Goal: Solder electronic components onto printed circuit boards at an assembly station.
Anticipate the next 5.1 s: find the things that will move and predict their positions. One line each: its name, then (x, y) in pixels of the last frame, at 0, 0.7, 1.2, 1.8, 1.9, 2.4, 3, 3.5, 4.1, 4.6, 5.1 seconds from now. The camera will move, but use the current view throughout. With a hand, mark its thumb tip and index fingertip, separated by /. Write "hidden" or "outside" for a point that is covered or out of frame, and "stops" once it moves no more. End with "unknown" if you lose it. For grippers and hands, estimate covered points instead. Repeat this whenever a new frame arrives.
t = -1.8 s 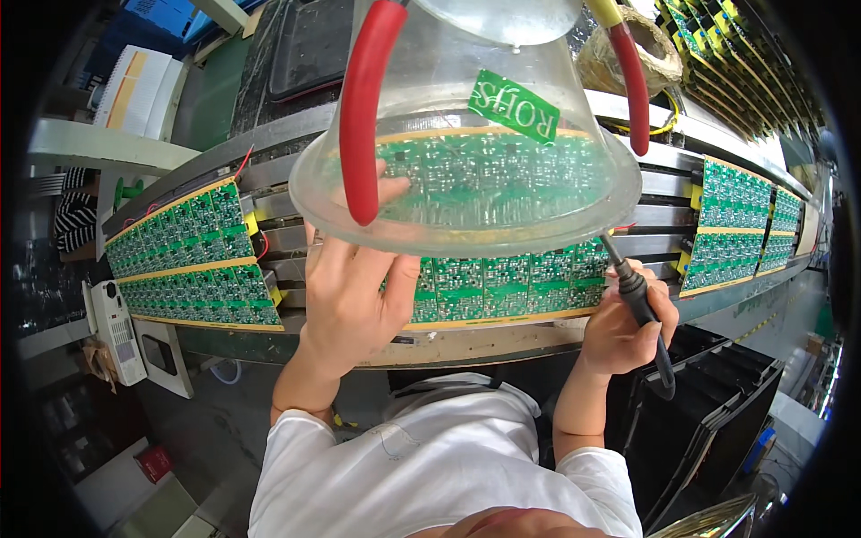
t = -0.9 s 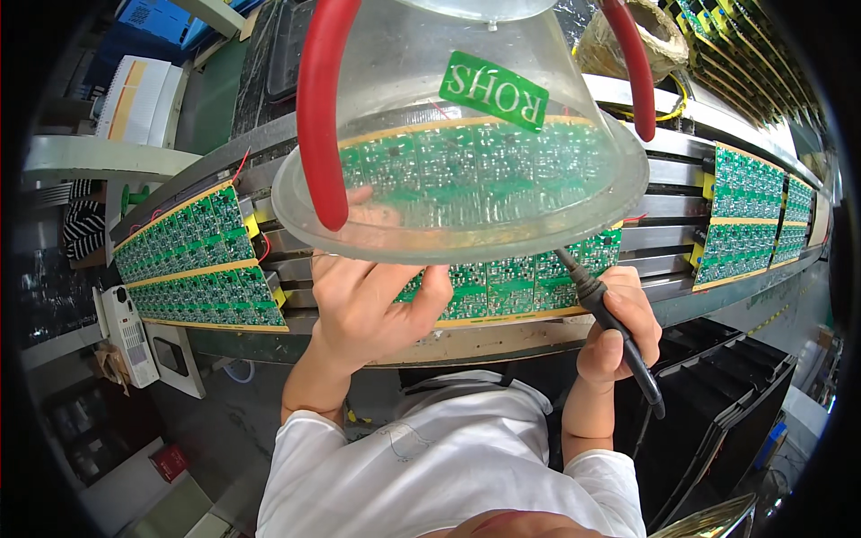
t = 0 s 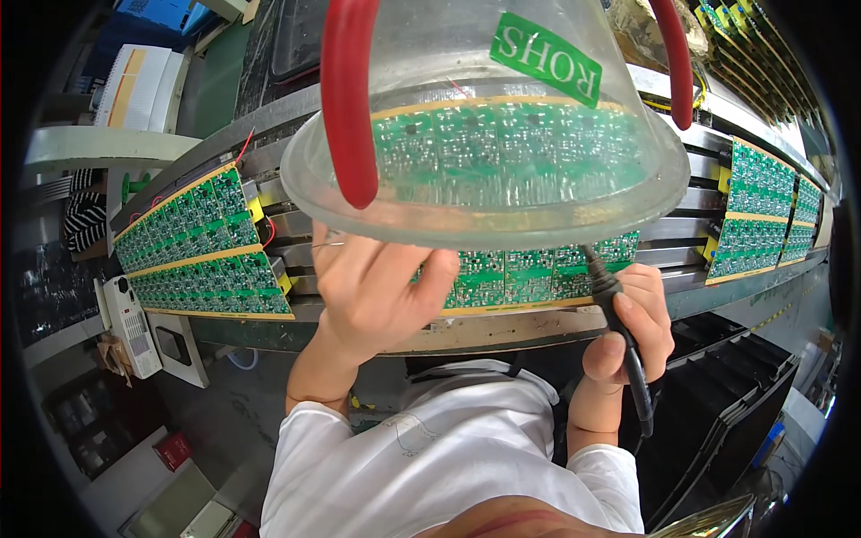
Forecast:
black soldering iron: (605, 289) (747, 210) (656, 257) (651, 254) (656, 251) (652, 244) (634, 261) (616, 285) (585, 301) (592, 299) (559, 291)
thin solder wire: hidden hidden (490, 187) (484, 169) (486, 166) (485, 167) (483, 168) (447, 230) (460, 226) (415, 222) (424, 216)
green circuit board panel: (503, 208) (510, 214) (503, 216) (504, 221) (506, 216) (520, 215) stops
left hand: (428, 245)/(446, 230) (418, 227)/(435, 210) (420, 227)/(433, 208) (408, 221)/(412, 203) (409, 218)/(413, 206) (424, 225)/(426, 209) (413, 225)/(420, 217) (421, 244)/(427, 239) (429, 244)/(433, 240) (372, 234)/(363, 234) (392, 230)/(385, 229)
right hand: (610, 339)/(616, 302) (750, 245)/(760, 209) (672, 303)/(670, 266) (668, 302)/(663, 248) (666, 297)/(658, 241) (663, 285)/(656, 231) (658, 312)/(649, 260) (633, 336)/(628, 293) (582, 344)/(588, 313) (610, 357)/(607, 316) (563, 337)/(568, 302)

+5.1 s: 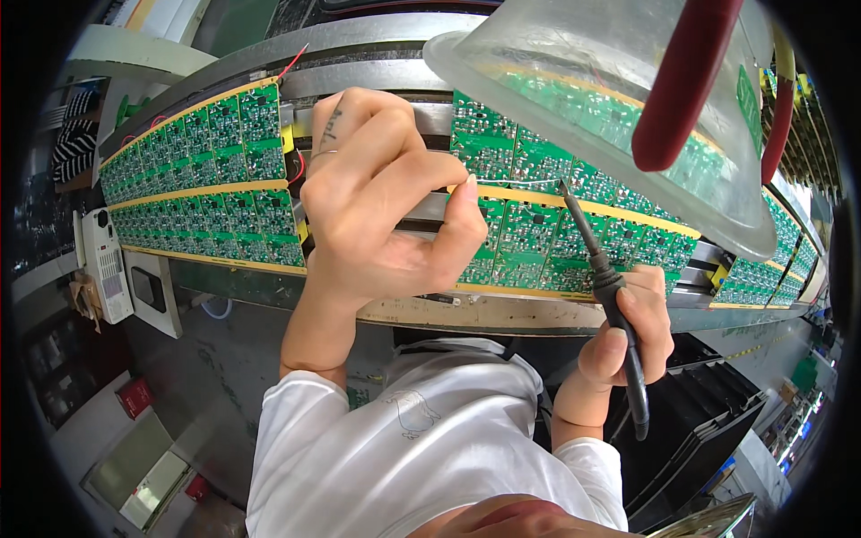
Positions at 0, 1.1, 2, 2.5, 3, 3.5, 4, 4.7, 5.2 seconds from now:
black soldering iron: (607, 285) (634, 234) (602, 220) (600, 273) (598, 303) (572, 311) (569, 321) (545, 338) (542, 335)
thin solder wire: (504, 183) (469, 130) (447, 152) (434, 165) (432, 188) (454, 221) (473, 251) (427, 281) (443, 280)
left hand: (461, 190)/(460, 187) (432, 154)/(438, 155) unknown
right hand: (606, 331)/(611, 298) (651, 286)/(656, 233) (619, 284)/(616, 222) (610, 329)/(609, 278) (607, 362)/(606, 315) (584, 361)/(582, 322) (579, 368)/(575, 336) (559, 377)/(554, 346) (550, 372)/(547, 342)

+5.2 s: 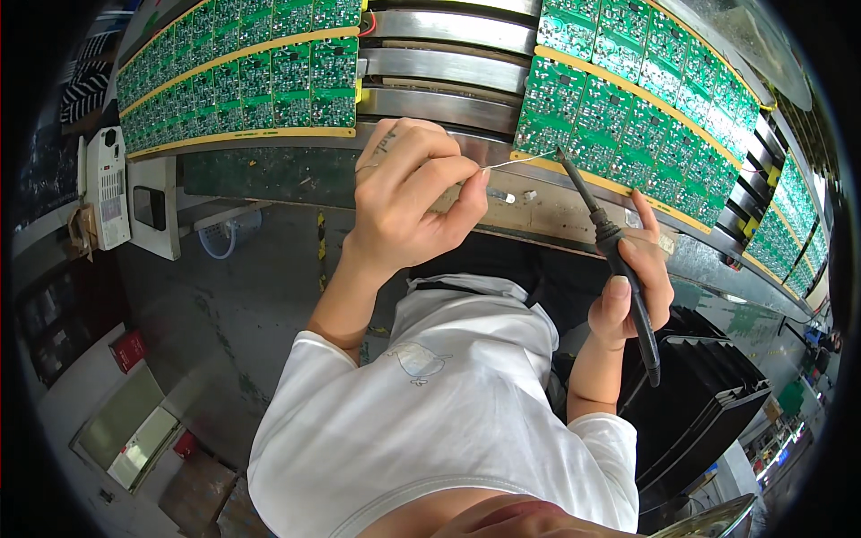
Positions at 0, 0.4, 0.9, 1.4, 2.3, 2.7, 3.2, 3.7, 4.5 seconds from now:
black soldering iron: (608, 237) (607, 237) (654, 251) (668, 237) (721, 240) (688, 226) (669, 224) (651, 230) (655, 251)
thin solder wire: (509, 163) (509, 162) (559, 180) (570, 149) (590, 144) (576, 131) (554, 125) (532, 157) (566, 176)
green circuit board panel: (650, 98) (650, 98) (647, 97) (655, 102) (653, 101) (616, 83) (608, 81) stops
left hand: (472, 171)/(472, 173) (474, 172)/(470, 178) (524, 184)/(525, 191) (528, 154)/(535, 156) (547, 143)/(555, 144) (533, 140)/(542, 144) (509, 140)/(519, 150) (494, 172)/(497, 182) (527, 185)/(531, 194)
right hand: (616, 278)/(612, 247) (618, 280)/(615, 251) (670, 295)/(664, 258) (681, 285)/(676, 243) (735, 286)/(739, 248) (700, 284)/(699, 239) (680, 285)/(678, 234) (664, 277)/(659, 238) (667, 295)/(663, 259)

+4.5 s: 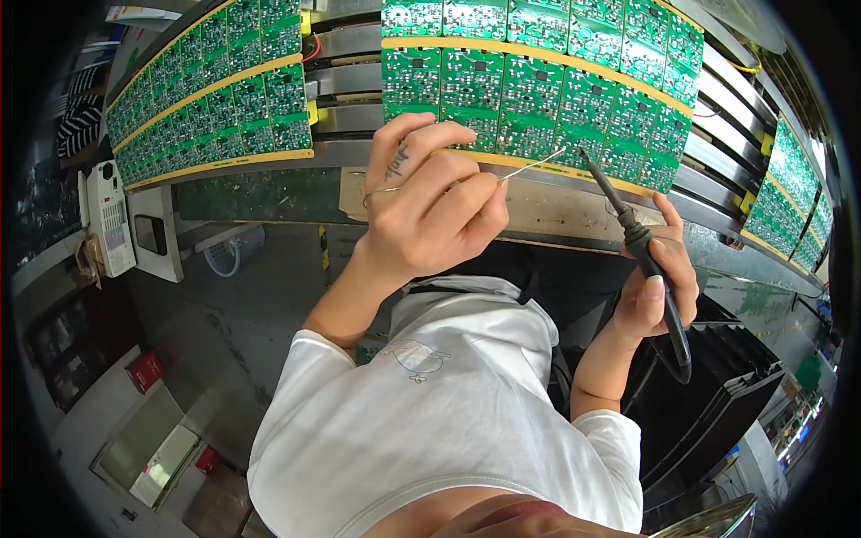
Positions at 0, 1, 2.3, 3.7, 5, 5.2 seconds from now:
black soldering iron: (636, 237) (614, 239) (614, 261) (694, 231) (661, 259) (653, 262)
thin solder wire: (529, 167) (528, 161) (553, 135) (618, 143) (602, 177) (604, 175)
left hand: (490, 181)/(492, 190) (496, 173)/(496, 182) (505, 155)/(516, 156) (577, 150)/(591, 155) (571, 181)/(575, 187) (572, 179)/(576, 186)
right hand: (654, 283)/(646, 245) (613, 282)/(621, 255) (604, 299)/(613, 273) (699, 284)/(704, 239) (659, 296)/(663, 270) (649, 298)/(654, 272)

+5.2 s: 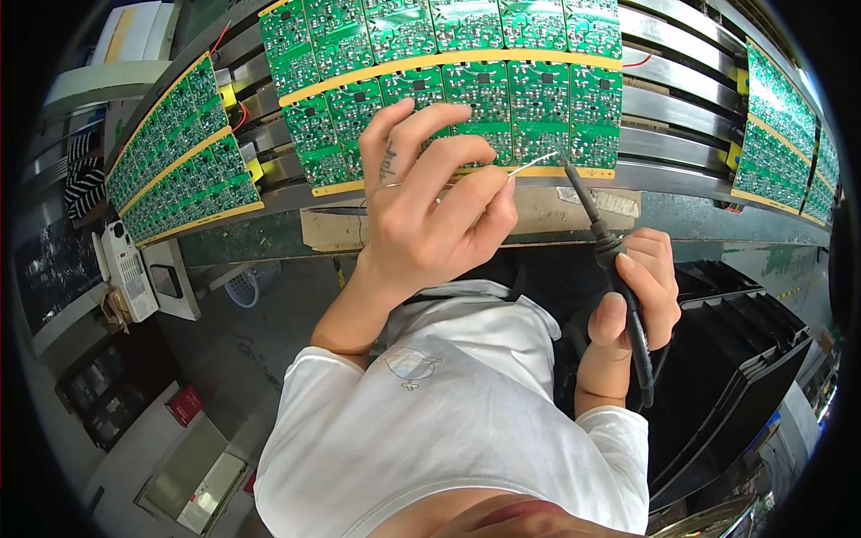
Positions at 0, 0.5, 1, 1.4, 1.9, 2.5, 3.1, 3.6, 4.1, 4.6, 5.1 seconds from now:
black soldering iron: (608, 250) (600, 255) (626, 268) (643, 258) (637, 251) (657, 255) (638, 250) (661, 256) (653, 251) (643, 246) (685, 253)
thin solder wire: (529, 165) (529, 171) (543, 157) (573, 172) (572, 168) (563, 150) (563, 162) (563, 150) (574, 169) (572, 169) (581, 150)
left hand: (496, 178)/(494, 185) (496, 181)/(502, 188) (499, 177)/(512, 173) (537, 182)/(550, 185) (530, 178)/(549, 177) (525, 180)/(538, 179) (528, 178)/(543, 178) (514, 181)/(530, 178) (538, 176)/(552, 179) (532, 178)/(547, 179) (540, 162)/(554, 164)
right hand: (607, 292)/(613, 261) (596, 295)/(602, 267) (620, 313)/(631, 279) (640, 302)/(648, 271) (631, 289)/(641, 264) (644, 295)/(656, 268) (624, 289)/(640, 260) (646, 297)/(664, 267) (650, 298)/(663, 267) (636, 290)/(647, 264) (681, 302)/(696, 265)

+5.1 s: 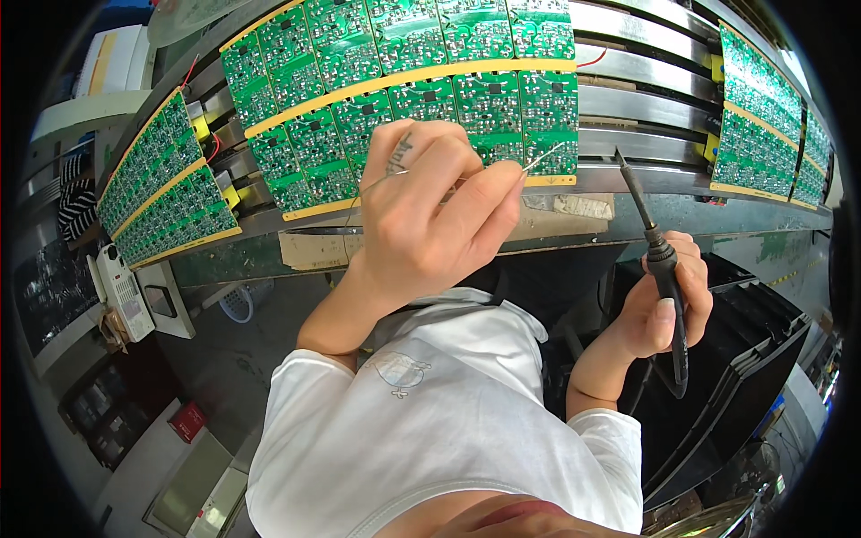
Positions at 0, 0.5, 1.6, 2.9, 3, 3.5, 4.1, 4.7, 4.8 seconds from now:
black soldering iron: (659, 256) (663, 235) (721, 23) (630, 130) (612, 122) (656, 133) (788, 320) hidden hidden
thin solder wire: (540, 159) (525, 132) (497, 138) (295, 158) (269, 187) (253, 337) (395, 188) (515, 94) (523, 105)
green circuit board panel: (394, 78) (394, 78) (393, 83) (396, 80) (391, 84) (397, 123) (702, 241) hidden hidden
left hand: (498, 175)/(510, 177) (485, 149)/(491, 153) (463, 158)/(467, 163) (290, 164)/(285, 164) (267, 187)/(264, 191) (250, 345)/(242, 339) (411, 330)/(392, 326) (479, 123)/(477, 118) (480, 124)/(478, 119)
right hand: (656, 306)/(672, 268) (668, 295)/(673, 252) (731, 81)/(735, 31) (480, 195)/(573, 174) (456, 200)/(538, 167) (464, 203)/(579, 169) (727, 289)/(746, 318) unknown

